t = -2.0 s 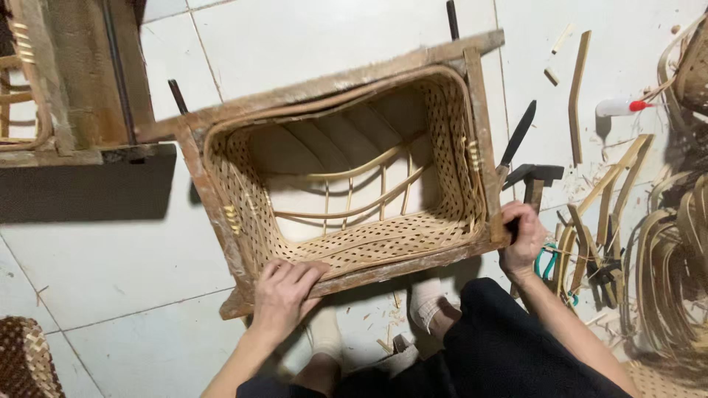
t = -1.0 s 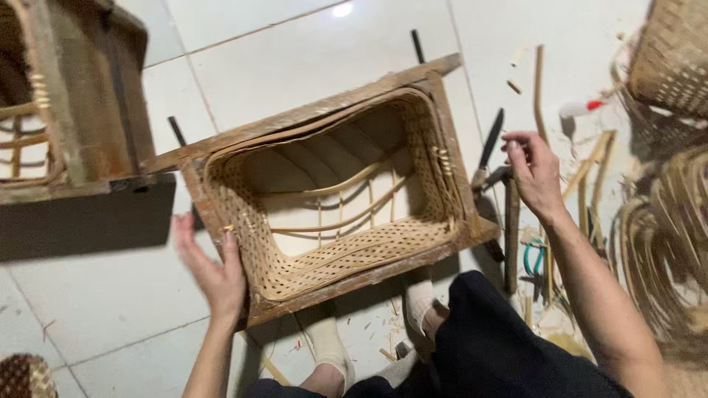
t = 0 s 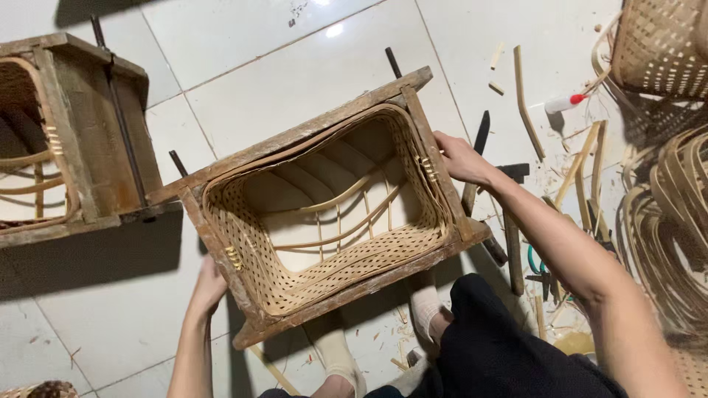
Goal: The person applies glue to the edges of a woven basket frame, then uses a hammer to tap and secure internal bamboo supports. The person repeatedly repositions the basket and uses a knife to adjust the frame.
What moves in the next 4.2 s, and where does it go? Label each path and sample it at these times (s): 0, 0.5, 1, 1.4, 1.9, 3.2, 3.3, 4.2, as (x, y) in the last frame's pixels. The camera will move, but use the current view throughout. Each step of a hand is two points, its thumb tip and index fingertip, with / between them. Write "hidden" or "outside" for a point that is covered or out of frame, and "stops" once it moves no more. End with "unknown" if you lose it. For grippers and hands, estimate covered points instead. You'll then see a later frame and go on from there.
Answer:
wooden mold with woven basket: (326, 210) (298, 185) (322, 213) (320, 232) (312, 237) (316, 246) (311, 246) (322, 278)
short curved bamboo strip: (388, 199) (389, 185) (389, 171) (394, 201) (392, 218) hidden hidden hidden
left hand: (243, 267)/(234, 249) (183, 277)/(182, 270) (212, 272)/(211, 260) (189, 276)/(182, 260) (394, 310)/(381, 276) (360, 307)/(338, 263) (362, 304)/(333, 249) (385, 310)/(382, 278)
right hand: (424, 157)/(424, 141) (467, 148)/(466, 136) (436, 185)/(436, 168) (447, 170)/(447, 166) (358, 182)/(360, 155) (468, 184)/(477, 190) (459, 194)/(464, 195) (457, 280)/(431, 286)

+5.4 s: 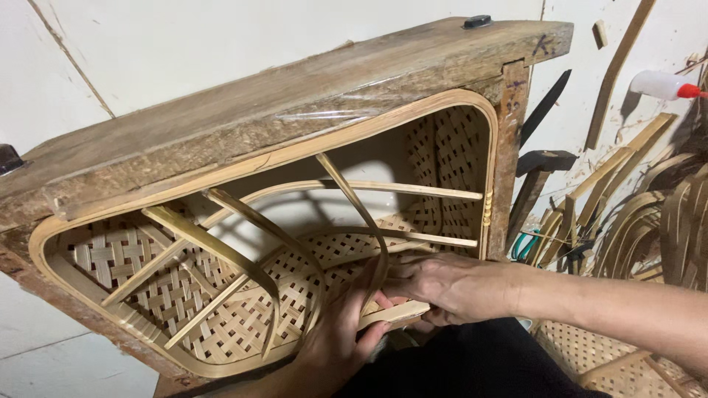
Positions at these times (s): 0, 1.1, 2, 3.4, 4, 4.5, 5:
wooden mold with woven basket: (282, 221) (277, 215) (282, 178) (284, 193) (277, 187) (279, 187) (262, 194)
knife with wooden handle: (537, 116) (537, 116) (520, 289) (463, 307) (468, 300) (462, 298) (450, 299)
left hand: (384, 328)/(375, 261) (383, 329)/(379, 289) (380, 272)/(396, 257) (394, 279)/(412, 261) (416, 273)/(404, 268) (411, 274)/(401, 262) (399, 272)/(392, 261)
right hand: (423, 315)/(373, 293) (543, 171)/(521, 162) (524, 304)/(508, 235) (472, 327)/(448, 282) (516, 316)/(442, 289) (502, 317)/(438, 290) (500, 320)/(480, 322)

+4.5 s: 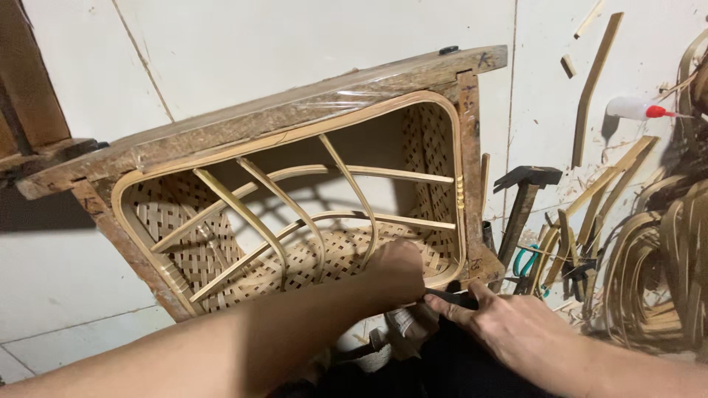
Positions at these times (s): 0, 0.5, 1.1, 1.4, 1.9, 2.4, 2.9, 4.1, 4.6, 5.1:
wooden mold with woven basket: (293, 205) (278, 207) (283, 204) (281, 203) (293, 184) (297, 178) (313, 229) (311, 228) (313, 177) (312, 175)
knife with wooden handle: (462, 300) (451, 302) (453, 303) (451, 301) (479, 297) (497, 307) (553, 221) hidden (536, 130) (536, 130)
left hand: (415, 283)/(405, 272) (402, 278)/(395, 268) (392, 291)/(389, 276) (393, 290)/(393, 281) (388, 271)/(400, 259) (390, 260)/(397, 246) (137, 299)/(130, 278) (108, 238)/(97, 235) (134, 243)/(112, 232) (120, 239)/(110, 231)
right hand: (502, 316)/(440, 294) (500, 319)/(484, 325) (485, 326)/(432, 302) (492, 324)/(430, 297) (485, 297)/(419, 276) (466, 308)/(418, 278) (551, 238)/(537, 191) (534, 188)/(547, 153) (476, 152)/(486, 124) (481, 156)/(490, 131)

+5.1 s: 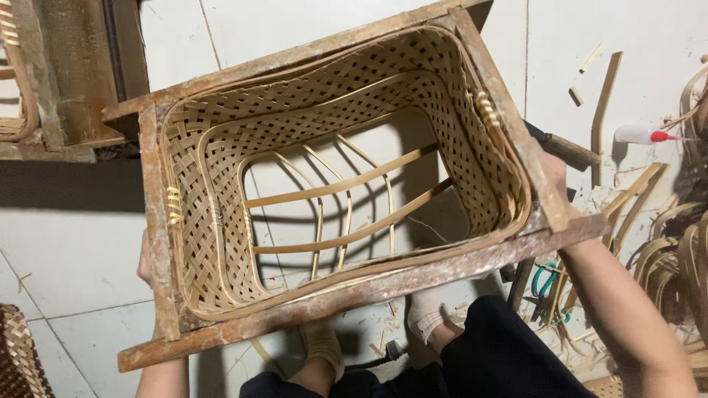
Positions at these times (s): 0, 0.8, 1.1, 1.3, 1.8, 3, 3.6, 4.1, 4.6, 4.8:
wooden mold with woven basket: (343, 177) (319, 190) stops
knife with wooden handle: (550, 143) (541, 129) (561, 112) (590, 121) (415, 103) (412, 95) (406, 106) stops
left hand: (178, 236)/(171, 229) (131, 227)/(137, 202) (367, 153)/(372, 150) (372, 146)/(369, 152) (370, 145)/(368, 146) (366, 143)/(368, 149) (368, 145)/(367, 145) (372, 135)/(370, 141) stops
right hand: (500, 165)/(507, 141) (531, 147)/(552, 123) (571, 142)/(582, 129) (628, 167)/(618, 137) (442, 121)/(426, 96) (448, 93)/(431, 85) (430, 121)/(419, 97) (429, 127)/(416, 103) (421, 140)/(416, 105) (437, 132)/(417, 109)

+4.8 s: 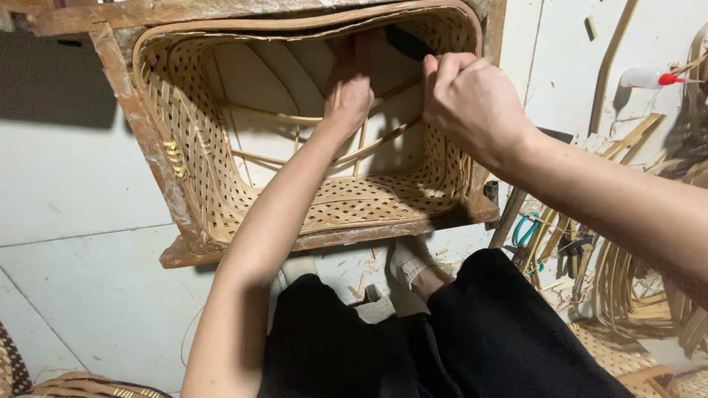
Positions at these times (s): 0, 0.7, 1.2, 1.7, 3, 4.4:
knife with wooden handle: (418, 50) (417, 43) (415, 42) (413, 35) (393, 42) (438, 76)
left hand: (367, 89)/(364, 92) (360, 91)/(361, 93) (360, 94)/(361, 93) (362, 86)/(363, 92) (413, 93)/(427, 104) (414, 86)/(438, 51)
right hand: (450, 79)/(431, 49) (460, 63)/(433, 37) (454, 68)/(432, 37) (454, 45)/(454, 37) (431, 87)/(416, 38) (444, 50)/(404, 95)

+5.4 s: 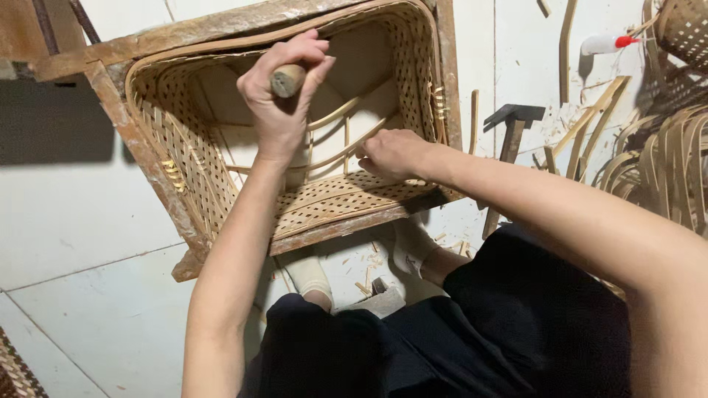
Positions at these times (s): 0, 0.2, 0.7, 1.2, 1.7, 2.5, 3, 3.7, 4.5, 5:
knife with wooden handle: (290, 77) (285, 76) (335, 82) (321, 65) (325, 77) (326, 76) (318, 74) (318, 73) (331, 104) (538, 26)
left hand: (329, 59)/(324, 55) (326, 57)/(317, 53) (361, 83)/(352, 82) (347, 70)/(332, 75) (351, 81)/(335, 87) (351, 81)/(336, 89) (342, 82)/(329, 91) (340, 82)/(326, 88) (381, 111)/(353, 97) (197, 144)/(160, 96)
right hand: (363, 161)/(370, 157) (362, 163)/(368, 164) (355, 151)/(364, 154) (364, 67)/(362, 65) (354, 65)/(355, 53) (350, 64)/(352, 56) (351, 63)/(353, 58) (351, 63)/(353, 62) (415, 53)/(421, 99) outside/(552, 2)

